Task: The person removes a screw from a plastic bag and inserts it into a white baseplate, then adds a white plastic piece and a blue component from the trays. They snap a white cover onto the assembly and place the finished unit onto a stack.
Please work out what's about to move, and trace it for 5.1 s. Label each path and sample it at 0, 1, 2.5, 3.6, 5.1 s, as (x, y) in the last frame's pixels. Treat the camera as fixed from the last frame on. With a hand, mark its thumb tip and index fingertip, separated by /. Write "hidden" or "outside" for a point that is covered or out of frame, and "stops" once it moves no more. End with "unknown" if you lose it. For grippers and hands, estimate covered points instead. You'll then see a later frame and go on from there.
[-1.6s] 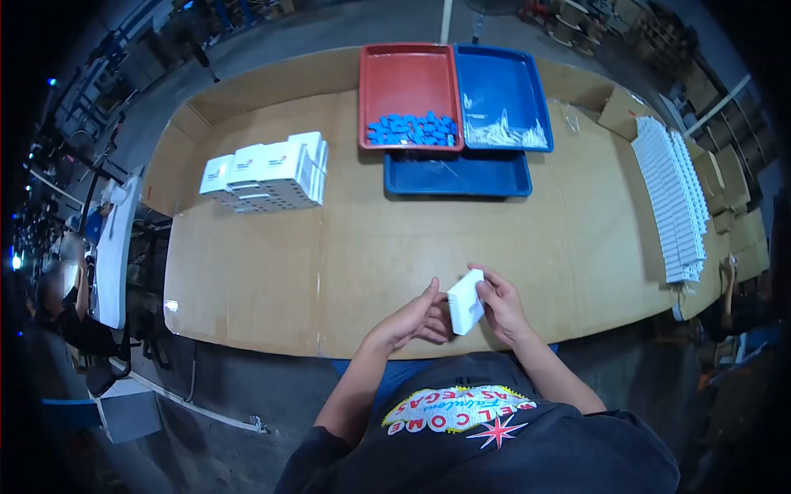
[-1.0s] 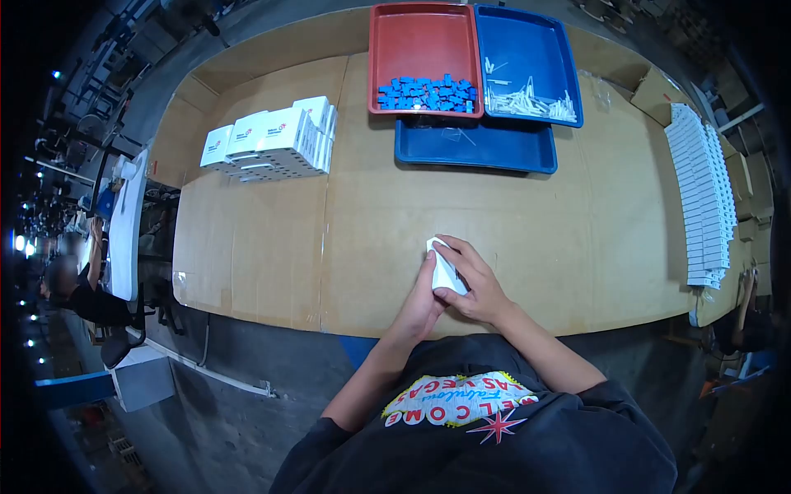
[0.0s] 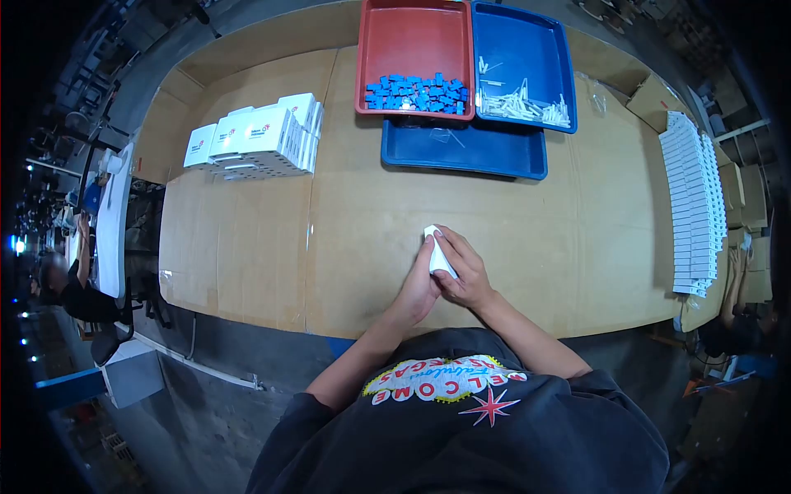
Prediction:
white square plastic faceplate assembly: (439, 254) (438, 249) (427, 242) (422, 247) (418, 233)
left hand: (426, 239)/(449, 237) (426, 235)/(445, 231) (422, 243)/(421, 215) (437, 271)/(408, 209) (424, 252)/(399, 200)
right hand: (432, 271)/(437, 235) (444, 260)/(441, 230) (436, 267)/(437, 237) (424, 259)/(427, 226) (440, 234)/(422, 226)

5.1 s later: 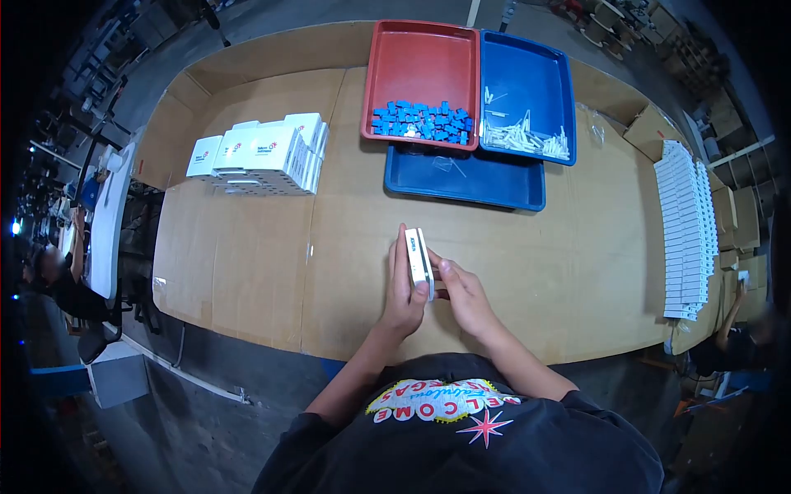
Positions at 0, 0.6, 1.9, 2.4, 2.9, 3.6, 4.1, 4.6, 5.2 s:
white square plastic faceplate assembly: (420, 262) (432, 295) (414, 267) (415, 271) (414, 274) (424, 273) (429, 268) (437, 275) (438, 272)
left hand: (427, 282)/(402, 229) (410, 273)/(445, 273) (416, 265)/(418, 256) (412, 267)/(421, 260) (408, 272)/(419, 263) (408, 265)/(413, 236) (422, 282)/(417, 234) (429, 283)/(429, 242) (456, 297)/(421, 231)
right hand: (441, 264)/(424, 255) (421, 327)/(429, 271) (432, 290)/(430, 264) (434, 292)/(430, 268) (435, 294)/(428, 270) (427, 294)/(431, 257) (438, 298)/(439, 263) (449, 298)/(449, 266) (448, 269)/(432, 255)

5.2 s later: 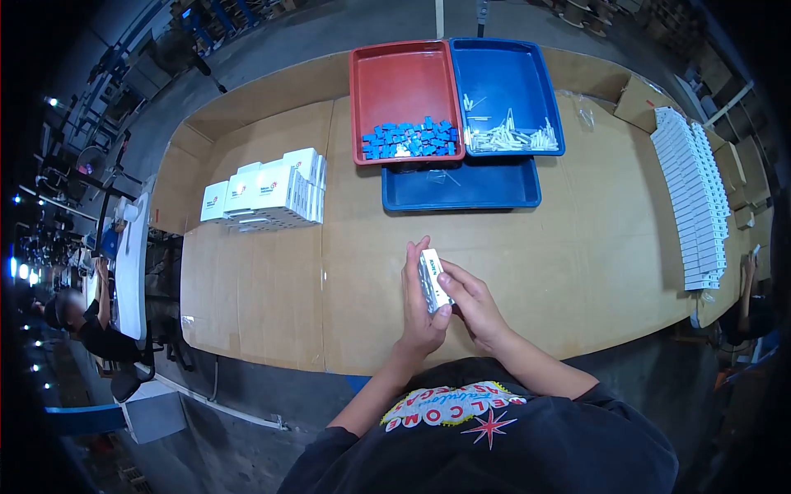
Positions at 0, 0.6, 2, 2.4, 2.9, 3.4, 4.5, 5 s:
white square plastic faceplate assembly: (434, 280) (421, 291) (446, 297) (445, 295) (433, 278) (430, 282) (426, 273) (443, 292)
left hand: (449, 302)/(413, 244) (424, 317)/(410, 258) (416, 275)/(456, 271) (420, 274)/(454, 274) (447, 292)/(423, 248) (444, 294)/(420, 252) (402, 265)/(428, 249) (415, 270)/(451, 269)
right hand: (443, 276)/(429, 266) (426, 295)/(423, 265) (438, 328)/(437, 271) (438, 323)/(441, 270) (444, 277)/(432, 264) (433, 279)/(424, 261) (431, 306)/(441, 251) (432, 319)/(439, 271)

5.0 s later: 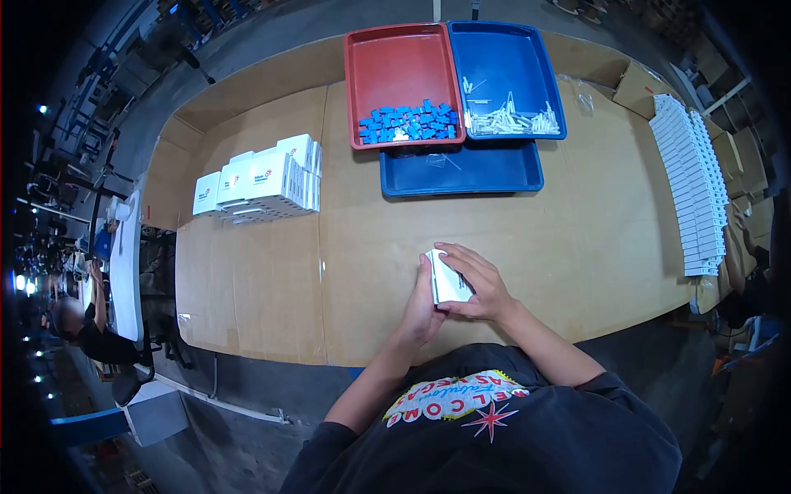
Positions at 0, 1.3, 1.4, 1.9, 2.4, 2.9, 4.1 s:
white square plastic faceplate assembly: (449, 279) (421, 259) (420, 260) (424, 261) (436, 262) (430, 261) (435, 266)
left hand: (418, 256)/(455, 255) (409, 253)/(431, 254) (410, 252)/(433, 253) (412, 255)/(435, 254) (445, 275)/(410, 230) (422, 256)/(418, 228) (445, 287)/(417, 233)
right hand: (439, 307)/(444, 257) (439, 280)/(433, 253) (440, 278)/(434, 254) (445, 281)/(441, 258) (453, 262)/(443, 250) (437, 284)/(441, 250) (452, 258)/(436, 252)

